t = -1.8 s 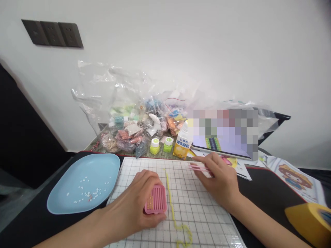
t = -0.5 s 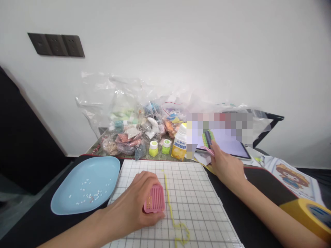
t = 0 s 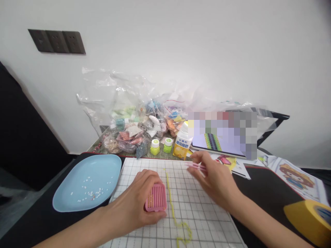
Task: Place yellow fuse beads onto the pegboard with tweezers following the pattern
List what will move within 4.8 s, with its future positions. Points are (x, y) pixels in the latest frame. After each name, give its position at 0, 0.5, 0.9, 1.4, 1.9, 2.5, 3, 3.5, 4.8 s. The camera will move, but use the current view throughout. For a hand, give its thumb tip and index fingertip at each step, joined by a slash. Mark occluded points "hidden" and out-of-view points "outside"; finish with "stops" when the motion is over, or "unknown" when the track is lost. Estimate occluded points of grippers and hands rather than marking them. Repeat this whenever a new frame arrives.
pink tweezers: (195, 166) (177, 190) (171, 192) (168, 195) (179, 178) (179, 171) stops
left hand: (161, 211)/(164, 191) (163, 217)/(164, 191) stops
right hand: (192, 163)/(194, 160) (177, 191)/(180, 189) (175, 192)/(173, 194) (172, 197)/(168, 197) (181, 178)/(179, 177) (179, 171)/(180, 172) (179, 171)/(179, 172) stops

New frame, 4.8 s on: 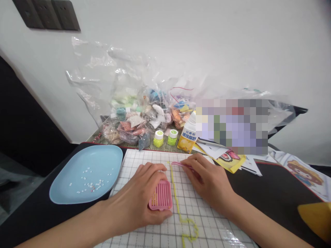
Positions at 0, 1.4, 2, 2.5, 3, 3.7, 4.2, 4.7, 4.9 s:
pink tweezers: (183, 165) (167, 188) (185, 163) (184, 164) (184, 165) (183, 164) (179, 173) (167, 187) (167, 188)
left hand: (165, 212)/(169, 187) (163, 203)/(168, 184) stops
right hand: (186, 166)/(182, 164) (177, 190)/(168, 186) (186, 164)/(183, 163) (185, 165)/(183, 165) (184, 165)/(182, 164) (185, 165)/(181, 164) (187, 175)/(180, 171) (177, 191)/(168, 185) (176, 190)/(167, 186)

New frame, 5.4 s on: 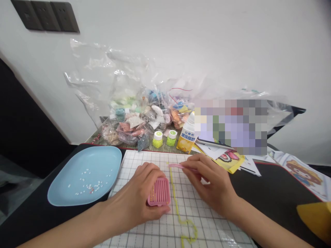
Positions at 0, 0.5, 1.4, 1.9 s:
pink tweezers: (181, 166) (182, 163) (182, 163) (185, 160)
right hand: (187, 170)/(181, 167) (185, 164)/(181, 164) (185, 165)/(181, 163) (187, 162)/(184, 161)

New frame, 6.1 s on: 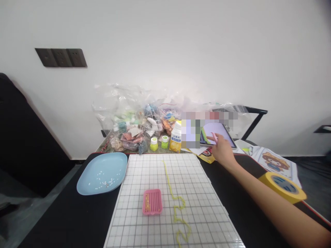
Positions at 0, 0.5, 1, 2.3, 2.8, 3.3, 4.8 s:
pink tweezers: (215, 138) (206, 126) (208, 138) (200, 145) (199, 142) (207, 130) (203, 146)
right hand: (215, 147)/(212, 134) (208, 135)/(207, 123) (211, 147)/(208, 134) (206, 152)/(199, 139) (204, 150)/(198, 137) (210, 139)/(202, 127) (210, 152)/(199, 141)

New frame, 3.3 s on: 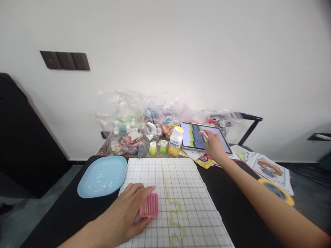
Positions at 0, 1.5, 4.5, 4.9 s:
pink ridged bead tray: (149, 205) (148, 203) (145, 215) (145, 215)
pink tweezers: (205, 136) (201, 151) (84, 168) (165, 154)
right hand: (208, 144)/(200, 132) (207, 157)/(198, 146) (98, 169)/(98, 167) (169, 155)/(167, 153)

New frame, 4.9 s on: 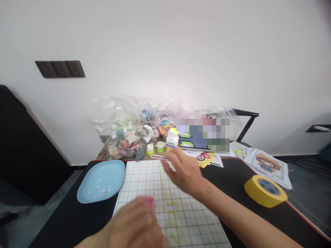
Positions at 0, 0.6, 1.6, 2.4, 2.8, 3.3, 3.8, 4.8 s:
pink ridged bead tray: (147, 203) (145, 206) (143, 202) (143, 202) (143, 202) (143, 201) (141, 201) (140, 202)
pink tweezers: (160, 158) (197, 144) (203, 145) (209, 135) (207, 141) (208, 140) (206, 138) (210, 142)
left hand: (158, 235)/(168, 243) (147, 225)/(148, 188) (144, 214)/(149, 191) (143, 214)/(148, 192) (142, 214)/(150, 192) (143, 212)/(150, 192) (143, 210)/(149, 191) (142, 209)/(148, 190)
right hand: (163, 159)/(162, 157) (196, 147)/(194, 144) (205, 152)/(201, 144) (208, 142)/(207, 131) (206, 146)/(204, 139) (208, 143)/(205, 137) (207, 143)/(204, 134) (210, 144)/(204, 133)

